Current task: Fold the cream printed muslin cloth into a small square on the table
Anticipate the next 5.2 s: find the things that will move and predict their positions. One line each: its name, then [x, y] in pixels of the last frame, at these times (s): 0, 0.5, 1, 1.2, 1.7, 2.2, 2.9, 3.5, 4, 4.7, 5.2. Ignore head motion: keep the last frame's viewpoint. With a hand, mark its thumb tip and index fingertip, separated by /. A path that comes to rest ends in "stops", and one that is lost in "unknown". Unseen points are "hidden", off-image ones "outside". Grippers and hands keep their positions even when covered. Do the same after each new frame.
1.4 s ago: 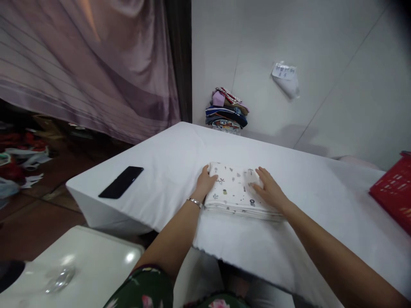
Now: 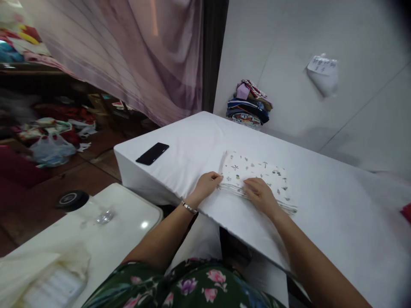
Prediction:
left hand: [222, 178]/[221, 181] [223, 181]/[219, 185] [222, 185]/[225, 181] [220, 186]/[224, 181] [219, 185]/[223, 179] [224, 192]/[225, 188] [217, 190]/[220, 188] [225, 161]/[223, 160] unknown
right hand: [245, 188]/[242, 184] [244, 192]/[239, 189] [245, 191]/[240, 189] [244, 193]/[240, 191] [243, 194]/[239, 190] [244, 192]/[241, 190] [242, 195]/[238, 189] [243, 193]/[238, 190] [243, 193]/[238, 189] [243, 193]/[238, 188] [279, 166]/[279, 164]

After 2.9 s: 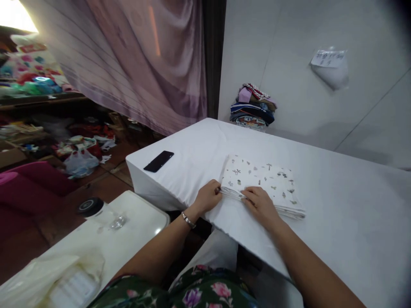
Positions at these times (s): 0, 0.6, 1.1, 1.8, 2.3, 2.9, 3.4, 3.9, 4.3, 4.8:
left hand: [218, 194]/[222, 192] [227, 165]/[225, 163] unknown
right hand: [244, 199]/[239, 193] [244, 197]/[240, 194] [245, 197]/[239, 193] [244, 197]/[239, 192] [284, 167]/[284, 165] [279, 163]/[284, 166] [284, 163]/[287, 167] [284, 178]/[294, 174] [281, 180]/[291, 168] [272, 174]/[280, 164]

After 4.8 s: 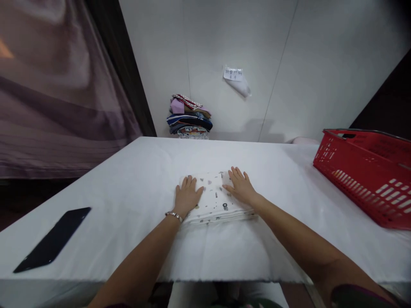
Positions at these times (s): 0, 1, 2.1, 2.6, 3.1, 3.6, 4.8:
cream printed muslin cloth: [215, 195] [216, 196] [214, 191] [213, 188] stops
left hand: [202, 188]/[195, 179] [191, 178]/[186, 176] [205, 179]/[199, 172] [203, 194]/[201, 187] [199, 206]/[201, 204] [203, 208]/[205, 202] [216, 208]/[218, 208]
right hand: [225, 186]/[229, 172] [237, 185]/[244, 174] [216, 186]/[216, 178] [227, 203]/[222, 195] [234, 208]/[229, 207] [236, 209]/[232, 206] [242, 210]/[237, 209]

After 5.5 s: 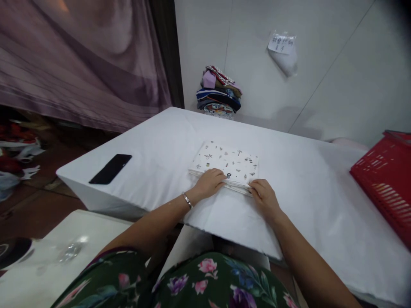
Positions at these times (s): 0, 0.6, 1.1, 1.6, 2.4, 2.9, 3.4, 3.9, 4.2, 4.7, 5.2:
cream printed muslin cloth: [227, 163] [227, 165] [227, 167] [227, 168] [229, 175] [224, 173] [224, 173] [224, 174] [223, 174] [227, 173] [229, 172]
left hand: [225, 184]/[227, 180] [218, 180]/[222, 180] [193, 174]/[196, 172] [198, 166]/[193, 164] [202, 176]/[199, 177] [202, 176]/[201, 178] [203, 173]/[201, 177] [203, 175]/[201, 177] [203, 174]/[202, 175] [203, 170]/[208, 172] [205, 165]/[211, 166]
right hand: [251, 189]/[246, 186] [250, 192]/[245, 190] [250, 196]/[244, 192] [250, 182]/[257, 175] [256, 188]/[264, 175] [230, 179]/[232, 167] [227, 178]/[229, 168] [225, 181]/[227, 171] [223, 184]/[223, 173] [222, 200]/[223, 177] [230, 192]/[228, 170]

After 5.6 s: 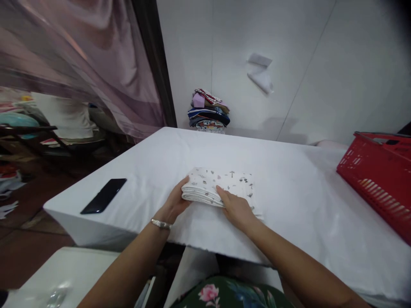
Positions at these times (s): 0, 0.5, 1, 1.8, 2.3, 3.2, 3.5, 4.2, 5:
cream printed muslin cloth: [221, 187] [217, 188] [214, 198] [219, 199] [225, 182] [229, 178] stops
left hand: [191, 180]/[200, 179] [180, 200]/[197, 196] [194, 202]/[199, 198] [203, 205]/[202, 199] [205, 175]/[203, 173] [238, 204]/[238, 199] [235, 202]/[235, 200] [236, 204]/[235, 198] [234, 205]/[236, 200]
right hand: [228, 206]/[217, 188] [218, 206]/[209, 186] [213, 203]/[212, 191] [228, 180]/[230, 178] [243, 174]/[246, 179] [260, 196]/[256, 184] [260, 193]/[255, 185] stops

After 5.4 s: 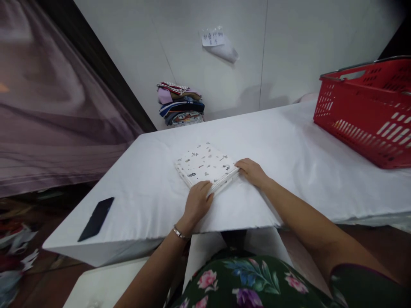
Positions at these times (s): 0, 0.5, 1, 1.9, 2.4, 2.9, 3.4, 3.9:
left hand: [211, 194]/[213, 184] [207, 199]/[210, 193] [207, 199]/[208, 191] [205, 194]/[205, 189] [202, 189]/[202, 185] [206, 197]/[207, 191] [206, 199]/[207, 192] [209, 191]/[211, 183]
right hand: [241, 169]/[233, 167] [241, 170]/[233, 168] [242, 174]/[237, 167] [244, 170]/[240, 165] [235, 183]/[228, 181] [233, 179]/[233, 180] [235, 182]/[233, 183] [233, 184]/[228, 183]

